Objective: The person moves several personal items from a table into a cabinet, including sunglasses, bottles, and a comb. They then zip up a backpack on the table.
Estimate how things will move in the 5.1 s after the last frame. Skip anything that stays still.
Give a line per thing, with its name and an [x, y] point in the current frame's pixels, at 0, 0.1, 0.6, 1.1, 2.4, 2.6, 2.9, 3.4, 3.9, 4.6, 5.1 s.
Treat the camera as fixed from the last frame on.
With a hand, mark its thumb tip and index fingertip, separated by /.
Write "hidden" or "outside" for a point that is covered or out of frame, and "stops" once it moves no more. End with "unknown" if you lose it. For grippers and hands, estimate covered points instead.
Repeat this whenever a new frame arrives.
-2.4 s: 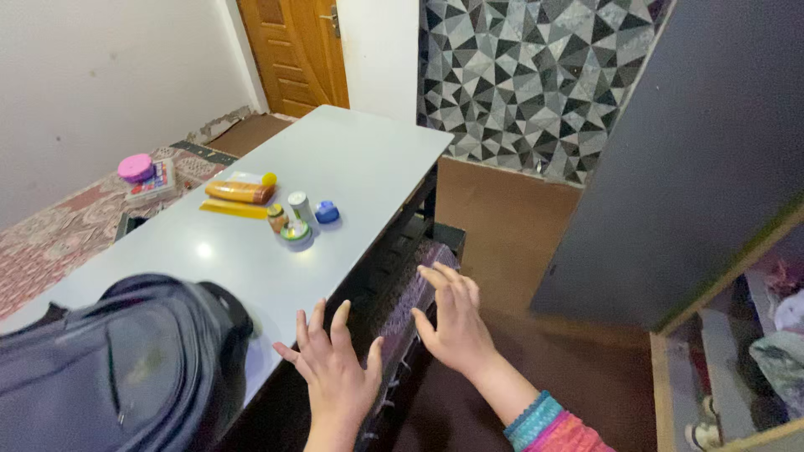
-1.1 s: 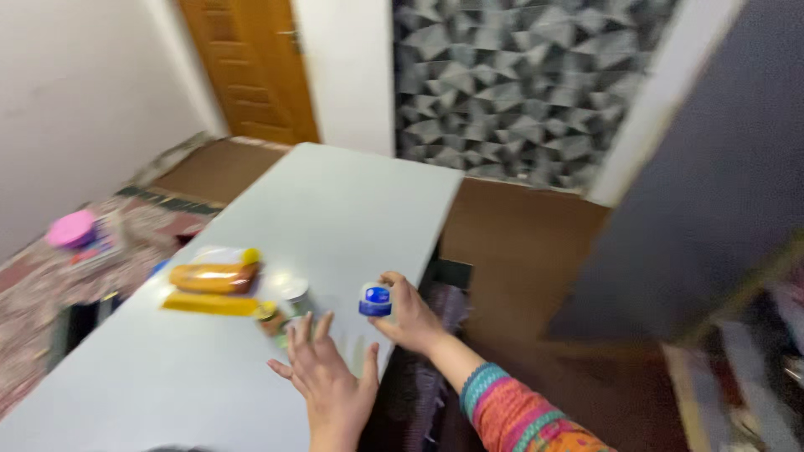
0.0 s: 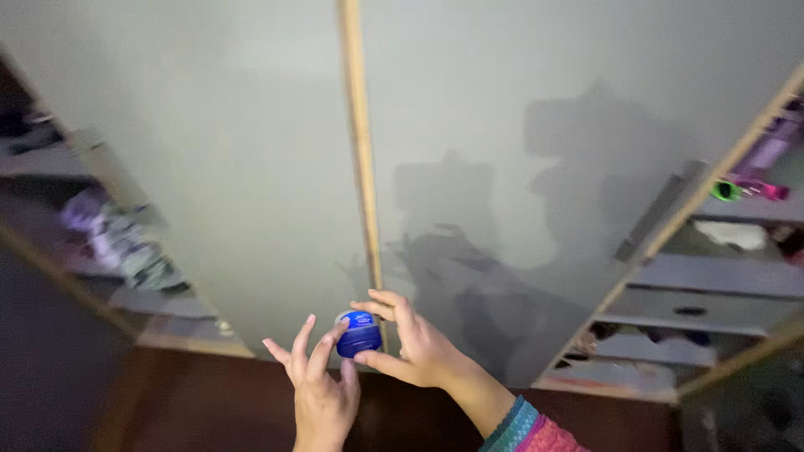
small blue-lidded jar: [358, 334] [377, 320] [391, 234] [460, 234] [630, 264] [626, 260] [614, 252] [599, 248] [615, 244] hidden hidden
left hand: [348, 359]/[336, 330] [361, 345]/[351, 316] [383, 264]/[370, 236] [415, 271]/[411, 257] [550, 341]/[533, 312] [526, 343]/[509, 318] [509, 349]/[488, 324] [510, 350]/[487, 326] [509, 355]/[486, 333] outside outside
right hand: [361, 359]/[375, 293] [377, 347]/[394, 285] [391, 268]/[407, 220] [438, 267]/[456, 224] [605, 274]/[637, 261] [603, 269]/[635, 256] [593, 263]/[622, 249] [582, 263]/[607, 247] [562, 301]/[577, 295] outside outside

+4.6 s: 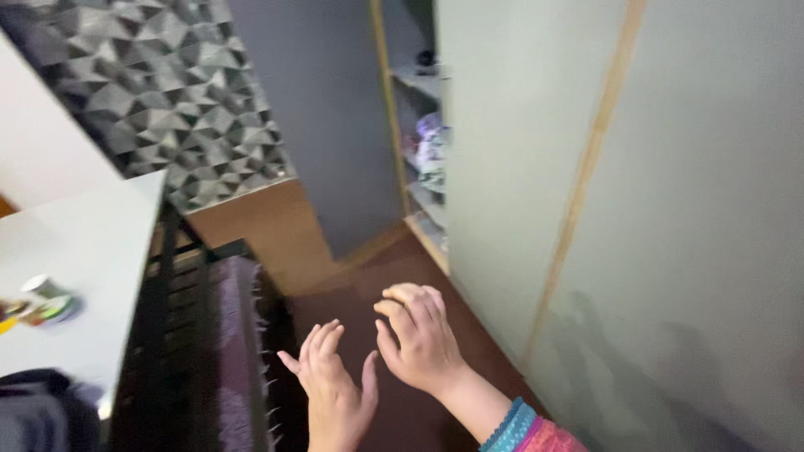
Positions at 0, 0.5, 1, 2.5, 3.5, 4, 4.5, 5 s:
small white-capped bottle: [43, 290] [43, 290] [43, 290] [65, 241] [399, 222] [496, 264] [567, 265] [622, 302]
left hand: [373, 359]/[339, 327] [232, 333]/[181, 314] [193, 283]/[146, 272] [58, 262]/[11, 251] [382, 238]/[370, 208] [473, 263]/[473, 223] [543, 268]/[544, 225] [586, 311]/[574, 255]
right hand: [378, 325]/[380, 306] [241, 301]/[232, 272] [192, 250]/[180, 228] [69, 253]/[59, 235] [394, 237]/[407, 220] [482, 276]/[502, 264] [544, 274]/[578, 263] [595, 312]/[641, 302]

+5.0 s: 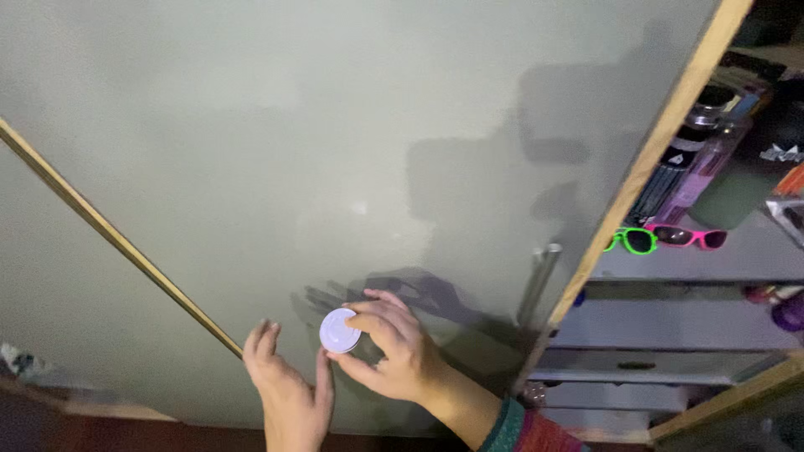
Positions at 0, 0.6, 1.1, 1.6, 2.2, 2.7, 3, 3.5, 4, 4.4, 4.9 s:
small white-capped bottle: [340, 330] [511, 317] [534, 287] [528, 271] [536, 264] hidden hidden hidden hidden hidden hidden
left hand: [324, 350]/[273, 322] [457, 346]/[431, 308] [457, 371]/[428, 316] [455, 365]/[411, 317] [449, 386]/[393, 346] outside outside unknown
right hand: [332, 353]/[351, 319] [496, 339]/[517, 315] [525, 296]/[543, 277] [520, 279]/[537, 262] [515, 288]/[528, 277] outside outside unknown

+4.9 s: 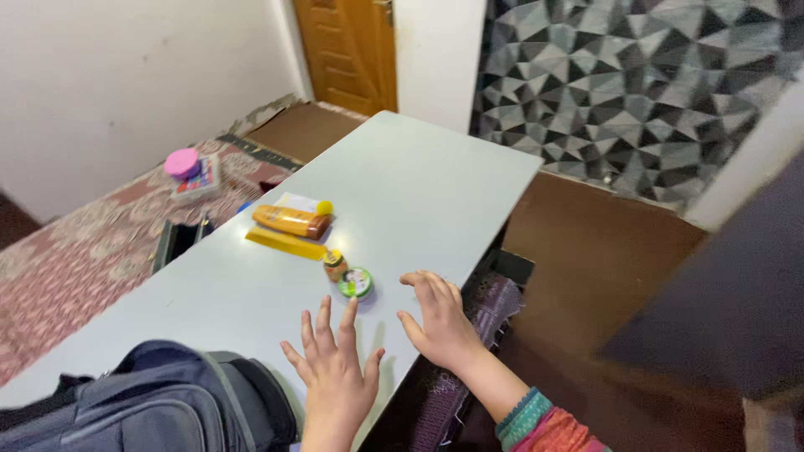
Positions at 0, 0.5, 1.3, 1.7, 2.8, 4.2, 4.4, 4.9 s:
orange Elvive conditioner bottle: [291, 221] [291, 221] [276, 219] [321, 177] outside hidden hidden hidden
left hand: [381, 353]/[350, 297] [327, 344]/[288, 296] [311, 334]/[268, 299] [328, 335]/[288, 290] outside unknown
right hand: [403, 314]/[406, 280] [320, 241]/[319, 211] [302, 232]/[300, 204] [337, 210]/[353, 179] outside unknown

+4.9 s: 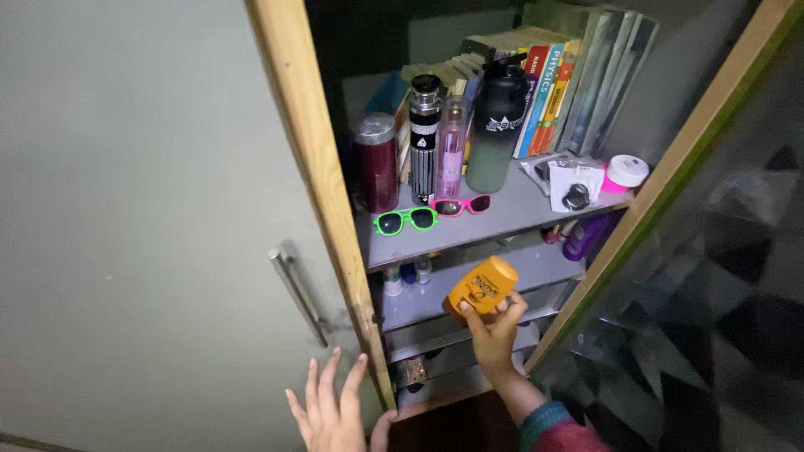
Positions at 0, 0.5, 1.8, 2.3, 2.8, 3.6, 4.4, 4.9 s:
orange Elvive conditioner bottle: [481, 289] [477, 275] [447, 270] stops
left hand: [391, 418]/[361, 348] [408, 393]/[367, 343] [406, 402]/[360, 351] outside/[261, 450] outside unknown
right hand: [465, 306]/[500, 289] [463, 289]/[492, 277] [429, 298]/[439, 282] [281, 431]/[288, 415] outside unknown

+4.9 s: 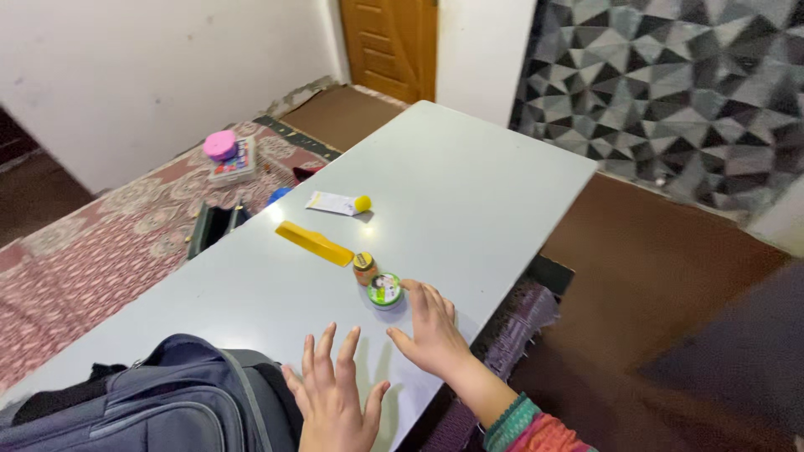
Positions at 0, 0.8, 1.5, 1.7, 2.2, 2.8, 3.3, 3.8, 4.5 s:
round green cream jar: [384, 291] [407, 290] [587, 430] outside hidden hidden hidden hidden hidden
left hand: [387, 386]/[354, 326] [406, 352]/[370, 299] outside/[550, 406] outside unknown
right hand: [391, 332]/[404, 283] [402, 309]/[410, 255] [564, 449]/[640, 424] outside unknown

